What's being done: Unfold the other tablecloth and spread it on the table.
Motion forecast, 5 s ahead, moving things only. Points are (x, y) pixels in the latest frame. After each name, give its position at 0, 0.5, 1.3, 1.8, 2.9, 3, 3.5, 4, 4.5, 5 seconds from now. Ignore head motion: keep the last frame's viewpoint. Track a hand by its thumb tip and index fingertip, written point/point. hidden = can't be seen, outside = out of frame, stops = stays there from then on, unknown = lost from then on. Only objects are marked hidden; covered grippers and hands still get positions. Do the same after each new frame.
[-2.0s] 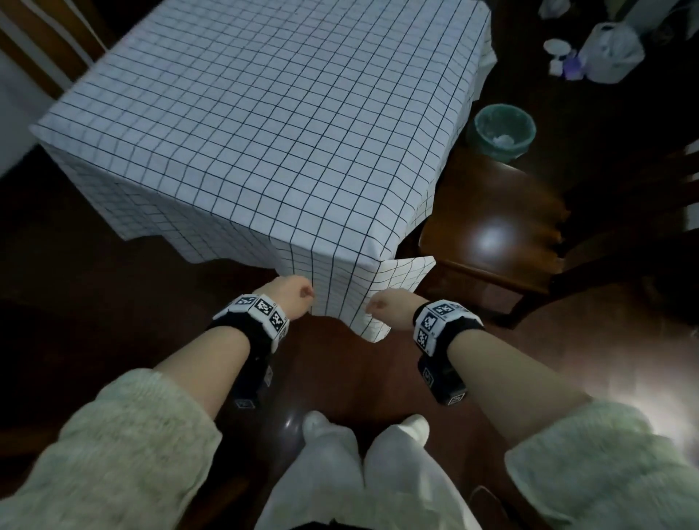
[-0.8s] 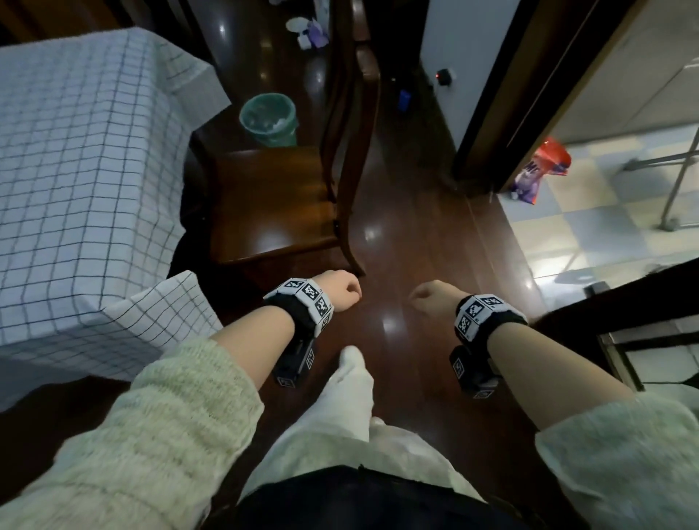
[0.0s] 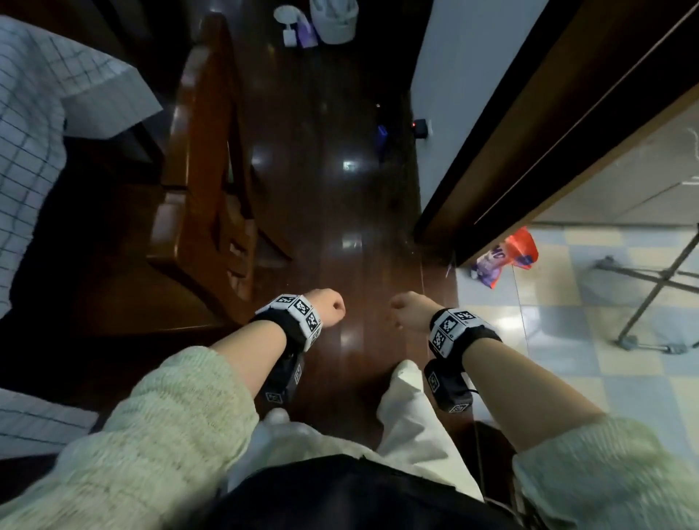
white checked tablecloth: (33, 142) (33, 142) (33, 142) (33, 142) (33, 142) (33, 142) (33, 142) outside outside outside
left hand: (341, 310)/(345, 314) (357, 213)/(358, 221) (292, 74)/(295, 87) (227, 39)/(232, 53) (75, 53)/(96, 73) (68, 65)/(93, 87) (64, 76)/(80, 87) (64, 76)/(78, 77) (101, 64)/(107, 61) (111, 52)/(114, 44)
right hand: (391, 313)/(385, 321) (411, 201)/(405, 211) (300, 48)/(302, 60) outside/(232, 10) outside/(105, 8) outside/(97, 9) (94, 20)/(105, 27) (94, 43)/(99, 56) (94, 30)/(97, 41) (72, 20)/(72, 36)

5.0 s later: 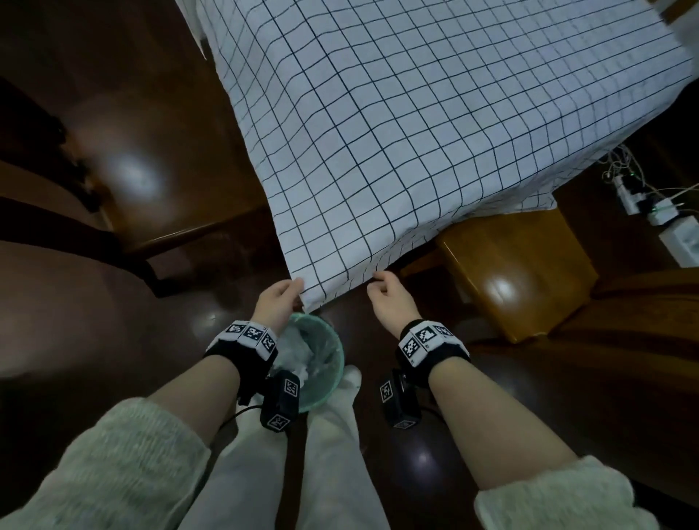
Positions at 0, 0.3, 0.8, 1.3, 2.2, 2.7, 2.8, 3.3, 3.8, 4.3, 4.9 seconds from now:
white checked tablecloth: (426, 115) (424, 107) (415, 111) (419, 116) (436, 100) (429, 70) (429, 71) (432, 76) (433, 77) (438, 74) (436, 70)
left hand: (303, 277)/(307, 291) (301, 270)/(307, 283) (304, 275)/(302, 289) (303, 276)/(300, 292) (320, 282)/(323, 298) (315, 303)/(323, 308) (315, 302)/(321, 307) (317, 299)/(324, 306) (321, 268)/(300, 255) (377, 235)/(373, 243) (358, 240)/(356, 245)
right hand: (371, 282)/(372, 272) (354, 260)/(359, 263) (367, 230)/(396, 234) (359, 223)/(367, 240) (385, 235)/(385, 217) (402, 230)/(369, 205) (403, 231)/(373, 208) (398, 229)/(385, 223) (382, 227)/(388, 226) (382, 224)/(388, 225) (383, 217)/(388, 222)

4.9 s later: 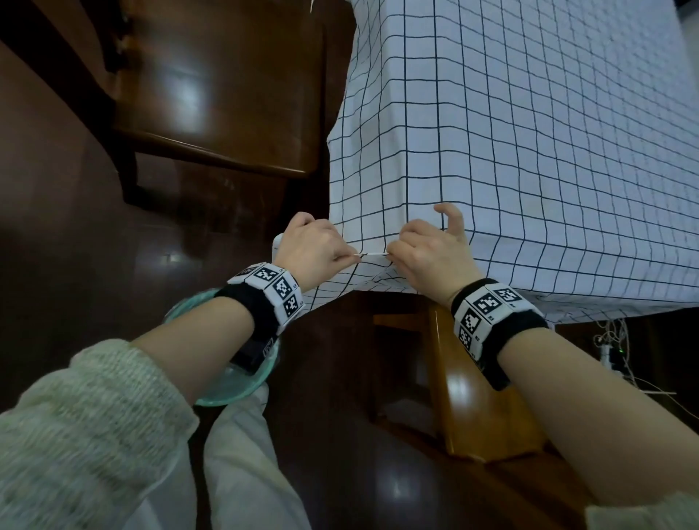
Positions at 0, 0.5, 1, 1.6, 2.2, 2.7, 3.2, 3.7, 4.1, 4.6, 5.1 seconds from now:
left hand: (362, 253)/(356, 258) (309, 220)/(307, 228) (267, 210)/(264, 214) (288, 266)/(289, 259) (252, 401)/(264, 397) outside outside outside outside outside outside
right hand: (400, 245)/(403, 253) (392, 242)/(401, 251) (392, 231)/(400, 240) (359, 310)/(341, 299) (329, 477)/(316, 450) outside outside outside outside outside outside

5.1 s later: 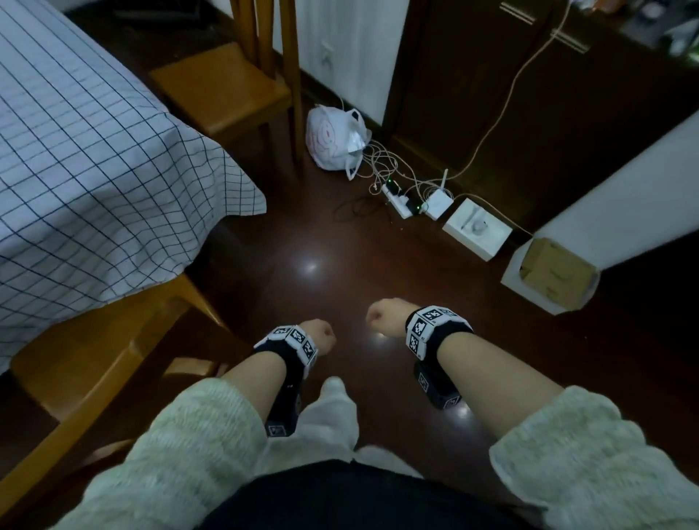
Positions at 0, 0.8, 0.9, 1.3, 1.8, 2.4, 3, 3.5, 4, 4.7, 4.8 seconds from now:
white checked tablecloth: (87, 175) (87, 175) (87, 175) (87, 175) (87, 175) outside (25, 109) (46, 115) (102, 159) (71, 136) (63, 132)
left hand: (332, 338)/(331, 342) (292, 211)/(294, 219) (280, 211)/(283, 219) (212, 216)/(218, 225) (187, 214)/(194, 216) (189, 136)/(179, 154) (193, 137)/(206, 150) (196, 140)/(203, 147) (212, 151)/(224, 156) (231, 158)/(224, 163) (225, 157)/(220, 162)
right hand: (373, 321)/(367, 326) (330, 174)/(330, 185) (316, 174)/(317, 185) (232, 175)/(235, 186) (214, 163)/(210, 173) (201, 137)/(188, 132) (219, 143)/(211, 151) (227, 149)/(225, 157) (236, 168)/(238, 172) (248, 145)/(260, 161) (259, 143)/(267, 153)

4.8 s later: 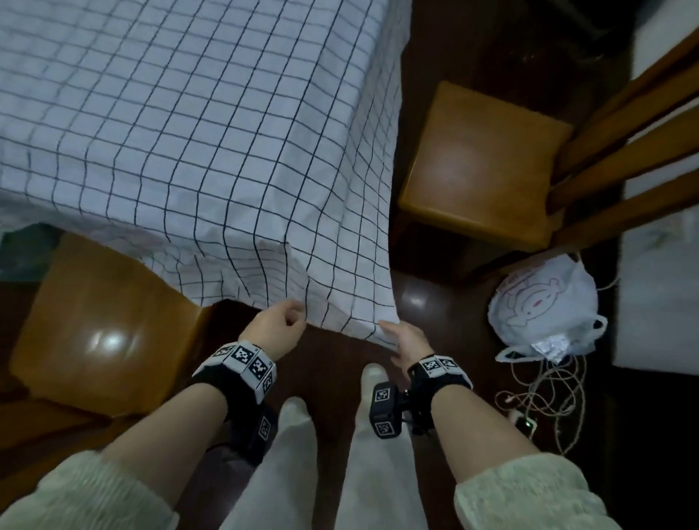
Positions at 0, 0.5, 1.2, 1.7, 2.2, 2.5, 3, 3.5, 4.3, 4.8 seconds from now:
white checked tablecloth: (208, 131) (189, 98) (223, 107) (223, 109) (219, 115) (216, 119) (202, 111) (195, 123) (227, 138) (233, 138)
left hand: (303, 316)/(303, 303) (295, 281)/(303, 223) (293, 260)/(322, 217) (288, 248)/(305, 228) (297, 243)/(296, 243) (300, 243)/(298, 244) (298, 243)/(295, 243) (299, 240)/(293, 245) (299, 238)/(295, 244) (298, 243)/(294, 251)
right hand: (376, 322)/(386, 323) (400, 319)/(404, 319) (389, 317)/(390, 321) (398, 316)/(404, 311) (399, 309)/(404, 306) (402, 305)/(406, 301) (299, 260)/(322, 233) (327, 257)/(329, 261) (402, 320)/(393, 318) (406, 344)/(405, 345)

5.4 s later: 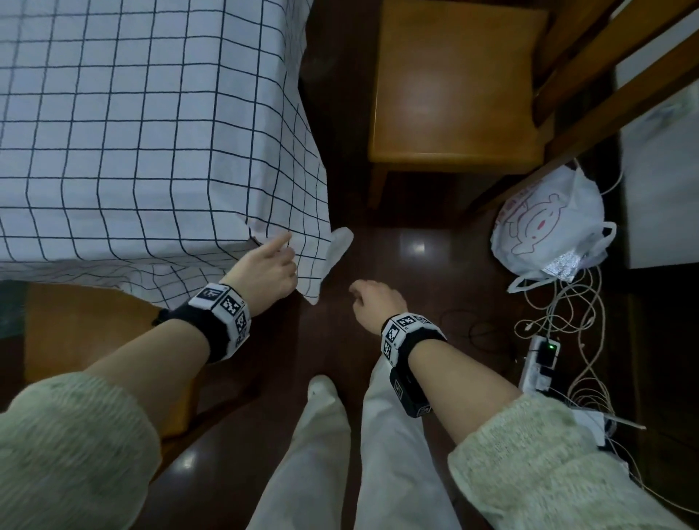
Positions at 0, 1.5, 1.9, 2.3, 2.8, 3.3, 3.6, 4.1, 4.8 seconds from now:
white checked tablecloth: (158, 142) (122, 162) (122, 162) (122, 162) (211, 226) (234, 192) (247, 191) (255, 208) (269, 213)
left hand: (272, 279)/(276, 276) (176, 337)/(180, 337) (202, 310)/(204, 313) (213, 302)/(213, 309) (229, 281)/(242, 278) (235, 242)/(248, 242) (241, 244)/(242, 236) (230, 252)/(237, 249) (264, 264)/(265, 254)
right hand: (360, 298)/(349, 286) (246, 333)/(252, 325) (262, 311)/(267, 308) (267, 305)/(272, 298) (257, 294)/(260, 289) (262, 265)/(260, 257) (261, 261)/(257, 250) (266, 258)/(262, 250) (300, 264)/(291, 259)

